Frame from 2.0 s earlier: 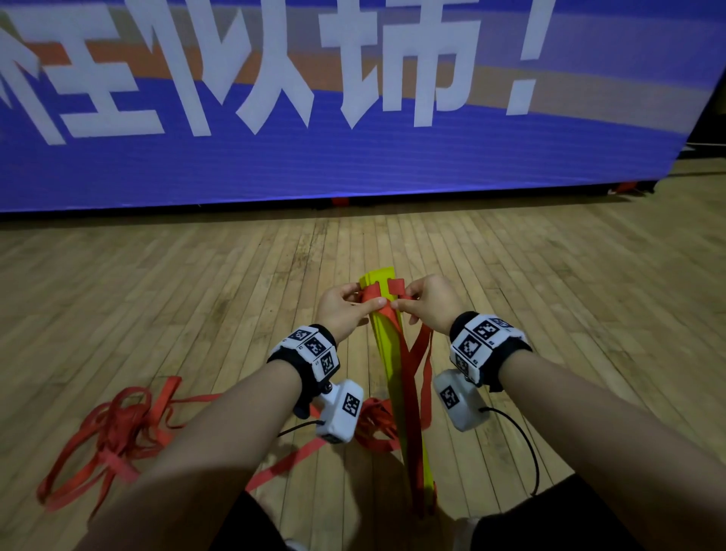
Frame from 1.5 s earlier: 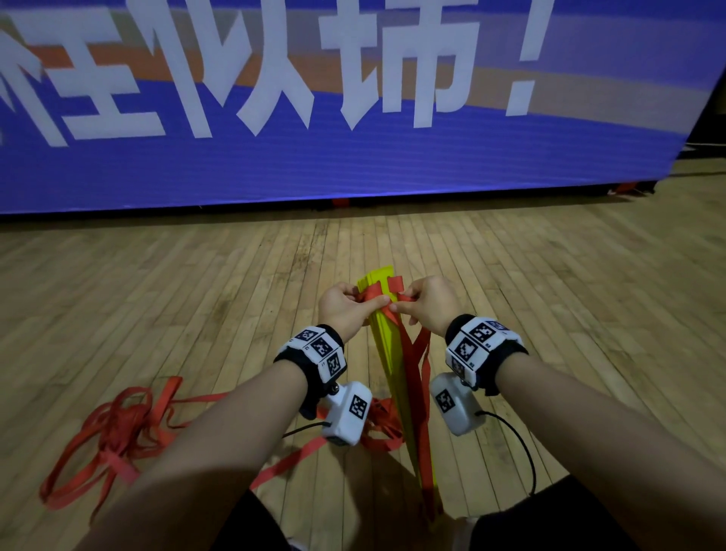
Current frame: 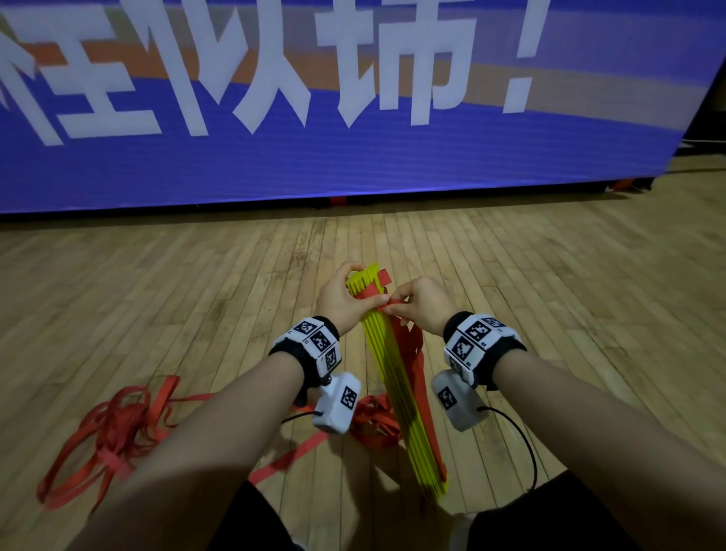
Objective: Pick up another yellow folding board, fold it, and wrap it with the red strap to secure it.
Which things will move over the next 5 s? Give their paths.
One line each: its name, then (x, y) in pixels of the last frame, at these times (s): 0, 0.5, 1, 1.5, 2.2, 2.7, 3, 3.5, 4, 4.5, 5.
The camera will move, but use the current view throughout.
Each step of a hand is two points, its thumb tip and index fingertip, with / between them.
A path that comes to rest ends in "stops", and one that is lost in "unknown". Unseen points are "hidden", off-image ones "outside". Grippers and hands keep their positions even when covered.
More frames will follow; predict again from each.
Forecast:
yellow folding board bundle: (396, 370) (396, 372) (397, 371) (399, 375) (404, 372) (398, 363) (378, 366) (381, 342) (388, 345) (380, 353) (386, 352)
long red strap: (412, 343) (412, 344) (415, 344) (412, 348) (419, 350) (418, 342) (414, 331) (420, 324) (418, 325) (411, 314) (409, 317)
left hand: (388, 295)/(368, 268) (382, 303)/(369, 271) (382, 309)/(378, 264) (383, 301)/(367, 266) (385, 315)/(377, 265) (382, 297)/(372, 266) (379, 300)/(376, 272) (386, 293)/(379, 281) (391, 293)/(378, 283) (382, 306)/(381, 278) (389, 305)/(395, 285)
right hand: (384, 308)/(387, 312) (387, 299)/(391, 307) (389, 300)/(399, 306) (386, 312)/(390, 317) (384, 311)/(401, 311) (395, 293)/(396, 292) (393, 276)/(395, 281) (391, 261)/(393, 266) (378, 262)/(392, 265) (386, 269)/(404, 275) (388, 268)/(388, 272)

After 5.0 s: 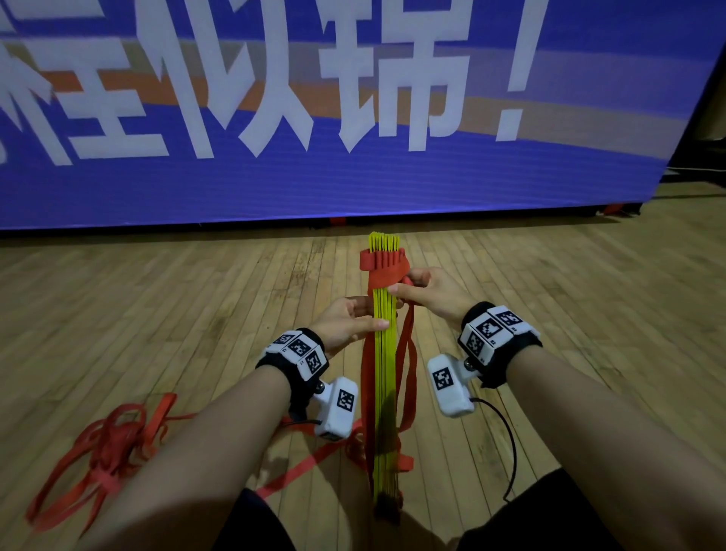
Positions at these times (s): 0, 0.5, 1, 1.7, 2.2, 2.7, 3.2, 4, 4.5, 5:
yellow folding board bundle: (385, 369) (375, 358) (375, 362) (378, 355) (382, 362) (393, 363) (382, 374) (379, 379) (383, 371) (395, 353)
long red strap: (407, 335) (409, 334) (413, 353) (421, 344) (420, 364) (427, 355) (418, 348) (425, 348) stops
left hand: (388, 324)/(394, 304) (384, 307)/(375, 290) (376, 318)/(371, 305) (383, 321)/(380, 311) (393, 321)/(379, 318) (398, 324)/(386, 314) (390, 335)/(397, 315) (395, 325)/(386, 313) (407, 320)/(388, 317) (393, 315)/(395, 307)
right hand: (388, 288)/(387, 292) (383, 274)/(385, 279) (379, 285)/(398, 300) (404, 294)/(394, 298) (377, 309)/(390, 311) (390, 299)/(404, 307) (387, 307)/(402, 315) (393, 303)/(401, 311) (387, 305)/(412, 312) (395, 299)/(414, 308)

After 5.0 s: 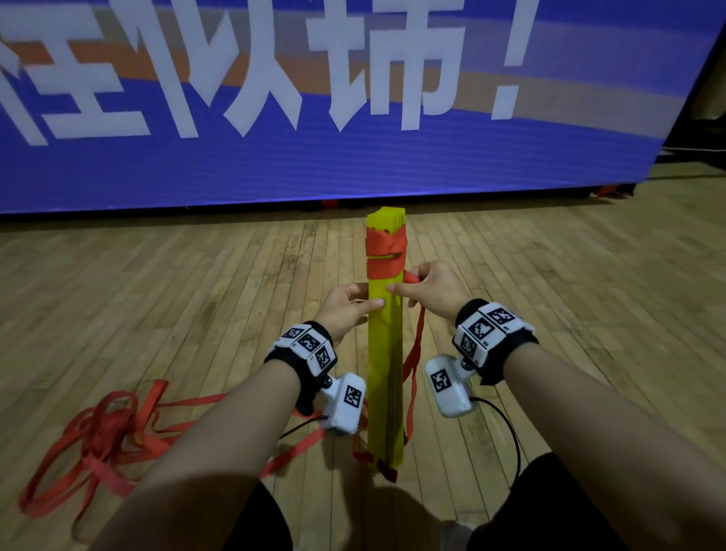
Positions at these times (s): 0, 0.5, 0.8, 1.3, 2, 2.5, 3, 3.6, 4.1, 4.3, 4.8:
yellow folding board bundle: (386, 339) (375, 343) (383, 342) (389, 337) (393, 336) (395, 338) (401, 334) (383, 336) (386, 337) (388, 334) (392, 341)
long red strap: (417, 339) (411, 319) (413, 337) (423, 334) (423, 325) (427, 327) (433, 323) (417, 323) (416, 337) (417, 335) (425, 336)
left hand: (383, 300)/(385, 292) (382, 297)/(374, 292) (387, 298)/(377, 294) (396, 301)/(384, 291) (397, 308)/(394, 293) (406, 302)/(400, 298) (398, 303)/(400, 289) (392, 297)/(380, 286) (400, 297)/(383, 289) (401, 298)/(385, 286) (403, 317)/(401, 301)
right hand: (386, 285)/(405, 293) (397, 279)/(394, 294) (375, 284)/(398, 294) (384, 278)/(410, 285) (387, 279)/(396, 286) (388, 281)/(416, 282) (397, 276)/(417, 282) (395, 275)/(393, 281) (381, 278)/(403, 287) (387, 276)/(407, 287) (389, 282)/(419, 285)

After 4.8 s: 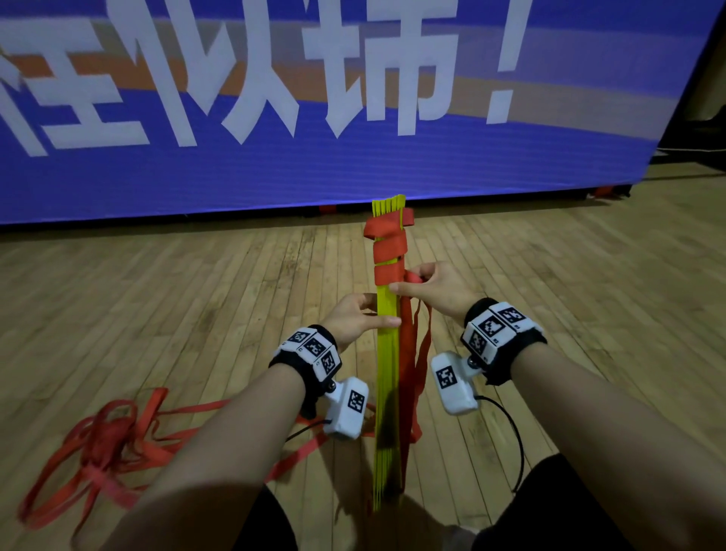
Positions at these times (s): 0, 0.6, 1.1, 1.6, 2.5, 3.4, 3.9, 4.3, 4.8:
long red strap: (422, 339) (427, 334) (426, 323) (418, 337) (435, 330) (431, 342) (427, 337) (420, 336) (425, 341)
left hand: (400, 321)/(398, 304) (402, 320)/(395, 302) (402, 315)/(391, 301) (406, 307)/(393, 304) (397, 308)/(395, 299) (402, 307)/(389, 298) (396, 310)/(392, 293) (397, 303)/(385, 292) (405, 304)/(388, 295)
right hand: (385, 285)/(416, 289) (393, 283)/(406, 293) (401, 287)/(398, 295) (382, 285)/(405, 300) (406, 281)/(414, 295) (394, 279)/(420, 297) (394, 281)/(407, 293) (389, 283)/(397, 291) (385, 289)/(414, 294)

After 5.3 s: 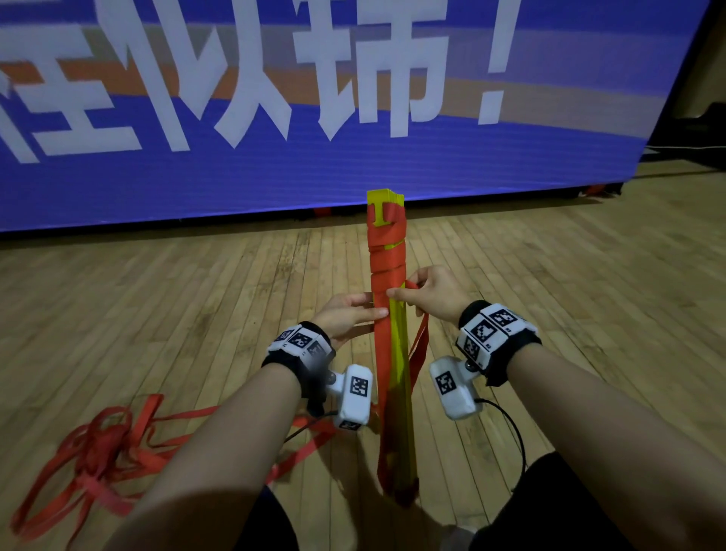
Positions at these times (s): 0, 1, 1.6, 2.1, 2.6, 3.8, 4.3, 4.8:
yellow folding board bundle: (392, 339) (384, 343) (391, 352) (382, 349) (385, 352) (388, 338) (398, 336) (391, 344)
left hand: (387, 312)/(390, 300) (395, 309)/(380, 300) (390, 313)/(397, 302) (391, 313)/(383, 298) (397, 311)/(378, 300) (389, 305)/(374, 295) (396, 307)/(386, 296) (396, 311)/(402, 304)
right hand: (384, 289)/(408, 295) (378, 288)/(403, 300) (388, 282)/(401, 295) (382, 291)/(392, 301) (381, 294)/(404, 308) (387, 290)/(403, 306) (388, 287)/(414, 302) (393, 284)/(409, 303)

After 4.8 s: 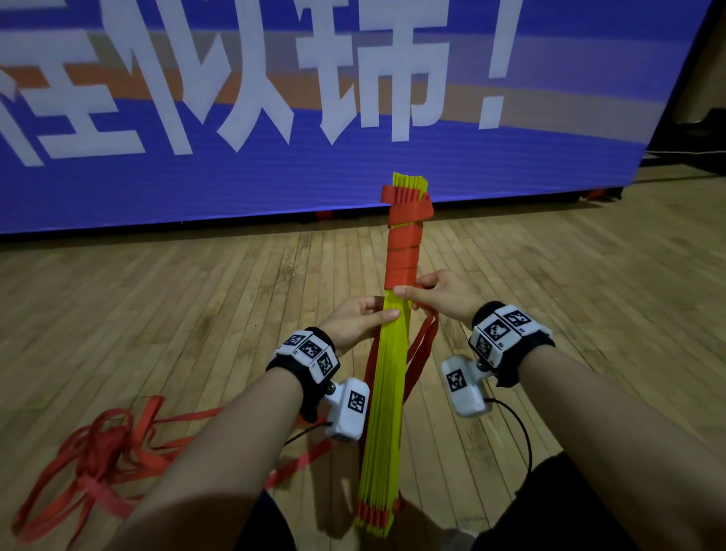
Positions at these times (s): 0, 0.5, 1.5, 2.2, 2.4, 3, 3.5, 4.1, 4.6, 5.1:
left hand: (398, 314)/(403, 307) (401, 309)/(390, 301) (393, 309)/(393, 295) (394, 310)/(383, 300) (399, 312)/(387, 301) (400, 318)/(399, 302) (400, 323)/(403, 316) (404, 324)/(388, 308) (395, 328)/(387, 307) (397, 318)/(388, 302)
right hand: (395, 287)/(410, 306) (387, 289)/(406, 306) (400, 281)/(406, 296) (405, 297)/(407, 309) (386, 294)/(412, 315) (400, 286)/(421, 302) (394, 288)/(400, 300) (385, 298)/(408, 316) (394, 292)/(414, 308) (397, 285)/(401, 302)

